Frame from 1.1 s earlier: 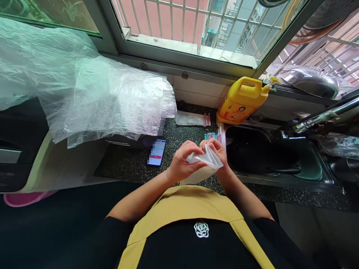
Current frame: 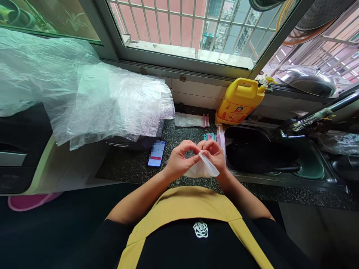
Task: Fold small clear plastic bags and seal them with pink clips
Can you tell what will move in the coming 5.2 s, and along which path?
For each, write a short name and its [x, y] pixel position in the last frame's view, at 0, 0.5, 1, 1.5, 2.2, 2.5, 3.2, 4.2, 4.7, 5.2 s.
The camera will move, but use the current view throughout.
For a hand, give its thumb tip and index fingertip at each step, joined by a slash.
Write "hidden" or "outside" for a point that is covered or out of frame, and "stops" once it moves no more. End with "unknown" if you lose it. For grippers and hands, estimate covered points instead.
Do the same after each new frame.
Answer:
small clear plastic bag: [203, 166] [193, 160] [186, 152] [185, 156] [192, 166] [193, 167] [194, 167] [190, 159] [189, 156] [195, 167]
left hand: [205, 156]/[200, 155] [183, 140]/[180, 139] [171, 136]/[168, 135] [175, 142]/[173, 141] [192, 153]/[186, 147] [189, 150]/[188, 152] [188, 148]/[185, 151] [190, 137]/[185, 143] [185, 138]/[183, 140] [199, 151]/[198, 152]
right hand: [203, 152]/[205, 152] [215, 144]/[208, 145] [199, 162]/[191, 157] [209, 155]/[207, 147] [198, 149]/[201, 154] [198, 151]/[201, 156] [197, 155]/[201, 162] [200, 157]/[200, 162] [200, 165]/[199, 167] [190, 167]/[192, 163]

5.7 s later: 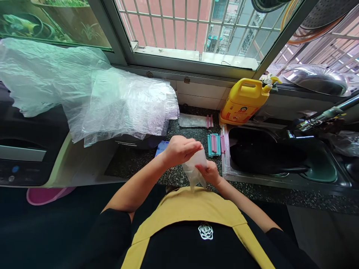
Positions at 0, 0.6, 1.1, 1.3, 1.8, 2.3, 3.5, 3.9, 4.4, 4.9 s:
small clear plastic bag: [195, 166] [198, 155] [191, 161] [192, 167] [198, 156] [189, 161] [197, 152] [198, 153] [198, 150] [196, 156]
left hand: [201, 147]/[199, 149] [190, 156]/[197, 141] [201, 150]/[197, 156] [203, 154]/[198, 157] [192, 162]/[188, 168] [198, 152]/[197, 146] [200, 148]/[195, 149] [201, 150]/[196, 152] [202, 149]/[200, 144] [196, 140]/[194, 142]
right hand: [196, 164]/[203, 171] [199, 161]/[203, 168] [201, 155]/[203, 143] [198, 147]/[204, 150] [208, 137]/[211, 142] [198, 144]/[203, 148] [202, 142]/[204, 144] [201, 144]/[202, 141] [202, 145]/[205, 148] [209, 148]/[214, 150]

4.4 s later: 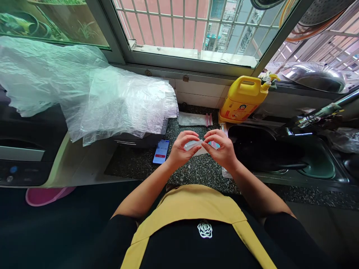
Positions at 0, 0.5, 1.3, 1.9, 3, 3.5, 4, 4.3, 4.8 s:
small clear plastic bag: [197, 148] [195, 154] [196, 159] [197, 144] [200, 144] [194, 144] [197, 140] [204, 142] [202, 134]
left hand: [202, 147]/[199, 142] [195, 137]/[193, 140] [179, 141]/[185, 140] [194, 128]/[190, 132] [183, 118]/[183, 124] [179, 117]/[180, 124] [176, 117]/[179, 117] [203, 129]/[200, 119] [188, 117]/[185, 121]
right hand: [202, 142]/[204, 146] [208, 145]/[213, 148] [207, 146]/[211, 150] [213, 142]/[216, 142] [214, 142]/[215, 150] [219, 131]/[214, 135] [212, 138]/[212, 144] [212, 137]/[215, 145] [224, 145]/[225, 149]

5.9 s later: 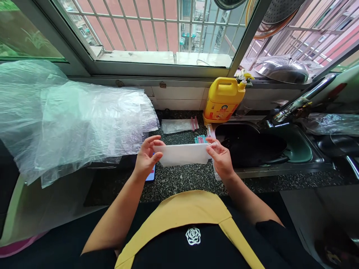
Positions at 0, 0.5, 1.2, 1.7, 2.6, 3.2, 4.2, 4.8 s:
small clear plastic bag: [183, 155] [188, 164] [186, 163] [185, 162] [191, 160] [195, 178] [197, 180] [189, 179]
left hand: [163, 152]/[162, 142] [177, 155]/[175, 156] [174, 161]/[172, 167] [176, 159]/[173, 164] [178, 162]/[178, 162] [185, 184]/[187, 172] [186, 182]/[184, 180] [195, 164]/[193, 162]
right hand: [206, 148]/[207, 151] [210, 145]/[207, 151] [214, 143]/[211, 137] [199, 162]/[198, 154] [201, 147]/[202, 153] [210, 149]/[206, 159] [208, 155]/[202, 165] [195, 155]/[195, 161]

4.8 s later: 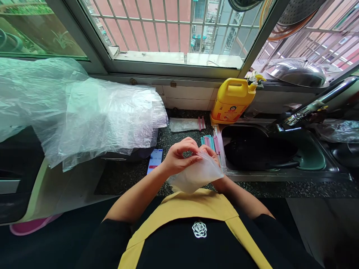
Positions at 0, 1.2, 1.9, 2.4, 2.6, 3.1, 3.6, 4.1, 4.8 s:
small clear plastic bag: [196, 173] [195, 160] [190, 161] [190, 173] [195, 171] [191, 176] [190, 174] [180, 170] [185, 162]
left hand: [203, 159]/[201, 158] [193, 144]/[188, 146] [186, 150]/[186, 151] [194, 173]/[194, 156] [195, 183]/[193, 180] [191, 185]/[193, 173] [188, 162]/[190, 164] [172, 158]/[170, 160] [178, 151]/[176, 154]
right hand: [203, 150]/[202, 158] [194, 163]/[196, 166] [199, 166]/[200, 151] [202, 160]/[203, 166] [206, 159]/[207, 165] [199, 165]/[201, 171] [195, 179]/[194, 160] [181, 178]/[182, 176] [188, 173]/[191, 175]

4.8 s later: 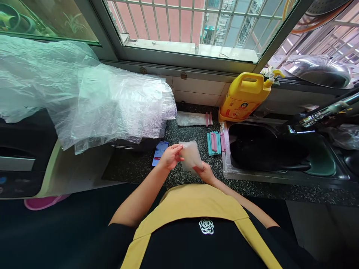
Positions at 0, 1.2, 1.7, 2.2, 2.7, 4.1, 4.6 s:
small clear plastic bag: [191, 155] [191, 161] [190, 157] [189, 157] [189, 150] [196, 159] [194, 163]
pink sealing clip: [215, 142] [215, 142] [215, 142] [217, 139] [219, 130] [202, 143] [199, 145]
left hand: [185, 144]/[183, 147] [190, 150]/[188, 154] [188, 149]/[186, 153] [188, 151]/[185, 151] [188, 144]/[187, 148] [200, 151]/[199, 153] [197, 151]/[196, 152]
right hand: [192, 166]/[195, 169] [202, 157]/[201, 156] [213, 144]/[216, 143] [215, 144]/[218, 146] [215, 137]/[215, 141] [211, 146]/[211, 150] [210, 146]/[211, 147]

